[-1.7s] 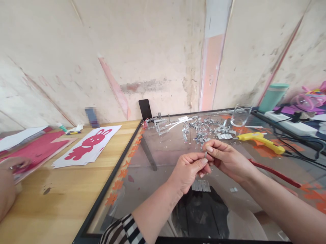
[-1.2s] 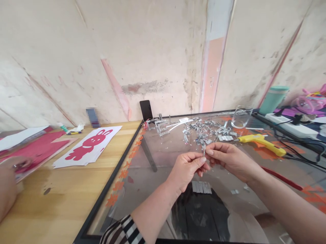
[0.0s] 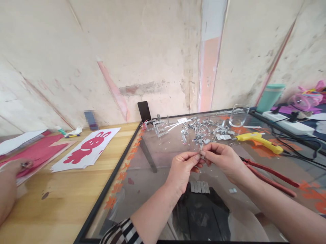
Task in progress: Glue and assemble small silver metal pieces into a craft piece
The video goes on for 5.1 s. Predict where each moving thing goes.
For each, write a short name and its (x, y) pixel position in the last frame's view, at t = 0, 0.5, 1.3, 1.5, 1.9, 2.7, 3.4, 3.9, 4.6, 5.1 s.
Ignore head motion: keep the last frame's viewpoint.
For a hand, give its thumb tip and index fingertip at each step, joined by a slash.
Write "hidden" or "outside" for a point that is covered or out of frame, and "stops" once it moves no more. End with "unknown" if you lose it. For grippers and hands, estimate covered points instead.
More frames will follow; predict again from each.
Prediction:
left hand: (203, 155)/(203, 157) (201, 155)/(201, 156) (203, 157)/(201, 157) (203, 156)/(200, 157) (202, 155)/(200, 156) (199, 153)/(196, 152) stops
right hand: (200, 152)/(203, 155) (199, 151)/(202, 155) (200, 152)/(203, 157) (200, 152)/(205, 156) (198, 152)/(202, 156) (200, 150)/(200, 153) (201, 149)/(202, 154) (199, 152)/(203, 156) (199, 151)/(200, 155) (206, 147)/(206, 150)

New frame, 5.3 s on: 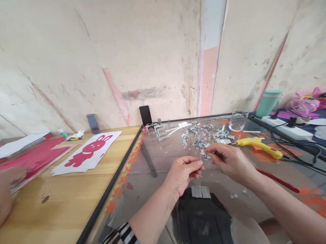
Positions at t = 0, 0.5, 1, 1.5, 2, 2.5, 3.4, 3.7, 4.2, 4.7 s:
left hand: (205, 162)/(201, 163) (206, 163)/(202, 165) (205, 164)/(202, 165) (206, 163)/(201, 162) (206, 163)/(204, 166) (197, 157)/(194, 159) (200, 160)/(196, 162) (201, 161)/(196, 162) (202, 163)/(198, 164) (205, 163)/(201, 164)
right hand: (212, 154)/(208, 155) (211, 156)/(205, 157) (209, 158)/(204, 159) (208, 162)/(204, 165) (206, 167)/(206, 170) (204, 165)/(210, 172) stops

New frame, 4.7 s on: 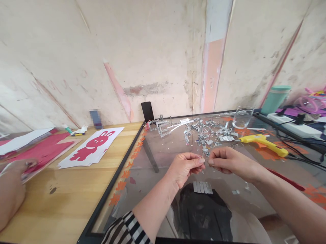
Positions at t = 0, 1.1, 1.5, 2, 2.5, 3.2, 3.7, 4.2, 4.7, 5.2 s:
small silver metal strip piece: (204, 157) (207, 160) (206, 161) (199, 157) (198, 155) (196, 152) (198, 152) (200, 154) stops
left hand: (207, 160)/(203, 161) (208, 162)/(204, 165) (207, 162)/(204, 165) (200, 154)/(197, 156) stops
right hand: (207, 162)/(213, 167) (206, 153)/(209, 159) (206, 155)/(209, 161) (206, 150)/(209, 151) (197, 163)/(198, 142) (208, 155)/(203, 147) (208, 154)/(205, 155) (207, 154)/(206, 159) (208, 156)/(203, 159) (205, 160)/(201, 154)

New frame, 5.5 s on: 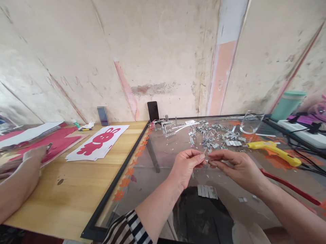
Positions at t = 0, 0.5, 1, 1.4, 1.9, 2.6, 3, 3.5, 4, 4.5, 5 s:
left hand: (208, 155)/(204, 157) (209, 156)/(205, 158) (207, 158)/(203, 159) (207, 158)/(204, 158) (207, 157)/(203, 158) (205, 158)/(202, 159) (202, 159)/(200, 159) (202, 162)/(202, 162) (203, 164)/(203, 163) stops
right hand: (213, 161)/(208, 159) (213, 163)/(208, 161) (216, 166)/(211, 164) (217, 165)/(211, 165) (213, 162)/(211, 165) (216, 164)/(207, 164) (213, 164)/(204, 162) (215, 167)/(205, 166) (215, 165)/(206, 165) stops

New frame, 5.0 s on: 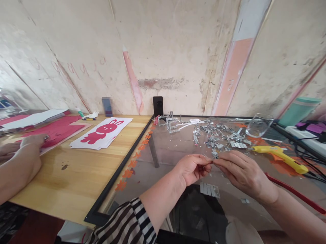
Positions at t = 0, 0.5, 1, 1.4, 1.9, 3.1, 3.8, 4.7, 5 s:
small silver metal strip piece: (212, 161) (211, 156) (211, 154) (214, 154) stops
left hand: (210, 162)/(209, 161) (217, 157)/(212, 161) (216, 154)/(211, 159) stops
right hand: (222, 165)/(214, 164) (215, 157)/(217, 164) (217, 156)/(218, 164) (216, 154)/(218, 166) (221, 160)/(215, 156) (223, 161)/(218, 157) (217, 157)/(218, 166) (223, 161)/(216, 159) (221, 160)/(217, 161)

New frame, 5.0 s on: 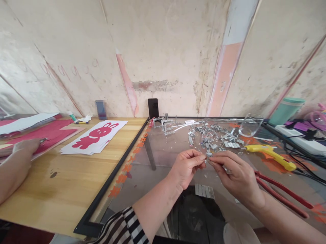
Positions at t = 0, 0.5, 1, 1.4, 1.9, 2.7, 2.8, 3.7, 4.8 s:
small silver metal strip piece: (207, 157) (212, 162) (212, 161) (212, 159) (209, 157) (207, 159) (208, 162) (207, 163) (209, 175)
left hand: (208, 156)/(204, 160) (214, 163)/(210, 166) (214, 162)/(211, 165) (213, 161)/(211, 164) (211, 159)/(208, 163) (210, 160)/(205, 163) (212, 164)/(206, 166) (211, 165)/(206, 168) (211, 177)/(205, 176)
right hand: (214, 161)/(210, 163) (217, 158)/(213, 157) (215, 159)/(213, 162) (214, 157)/(214, 161) (212, 155)/(213, 161) (212, 159)/(212, 162) (213, 160)/(212, 163) (213, 160)/(210, 156) (219, 174)/(208, 176)

